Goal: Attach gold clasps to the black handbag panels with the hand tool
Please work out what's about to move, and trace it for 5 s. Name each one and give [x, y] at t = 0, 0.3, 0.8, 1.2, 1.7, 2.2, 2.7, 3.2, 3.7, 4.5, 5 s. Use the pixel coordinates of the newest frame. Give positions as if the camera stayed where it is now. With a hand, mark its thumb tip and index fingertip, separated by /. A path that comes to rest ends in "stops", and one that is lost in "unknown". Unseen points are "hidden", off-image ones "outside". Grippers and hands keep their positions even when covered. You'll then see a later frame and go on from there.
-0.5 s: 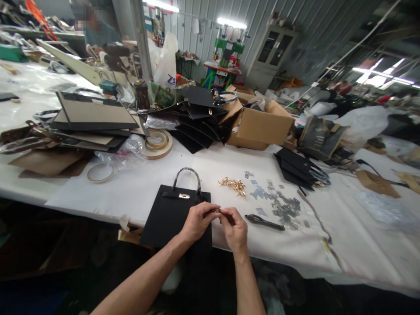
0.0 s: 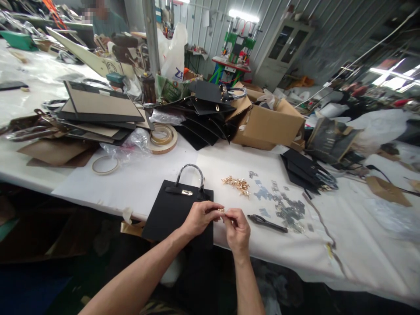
black handbag panel with handle and strap: [180, 214] [180, 214] [180, 214] [180, 214] [181, 221] [191, 230] [192, 232] [189, 232] [188, 229] [193, 230] [194, 230]
small gold clasp: [222, 212] [222, 210] [225, 215] [229, 219] [230, 213] [208, 210] [203, 205] [201, 206] [203, 205] stops
left hand: [223, 213]/[223, 209] [223, 213]/[222, 208] [224, 216]/[223, 215] [225, 219]/[228, 216] [199, 205]/[199, 193] [193, 213]/[193, 210] [193, 209]/[188, 205] [178, 189]/[178, 188] [182, 189]/[185, 199] [184, 192]/[183, 202] [182, 194]/[184, 201]
right hand: [224, 215]/[225, 217] [227, 214]/[226, 210] [227, 212]/[224, 215] [231, 209]/[220, 207] [230, 213]/[230, 209] [210, 208]/[210, 206] [207, 201]/[206, 200] [203, 201]/[203, 201] [204, 202]/[204, 201] [206, 208]/[204, 202] [208, 209]/[205, 200]

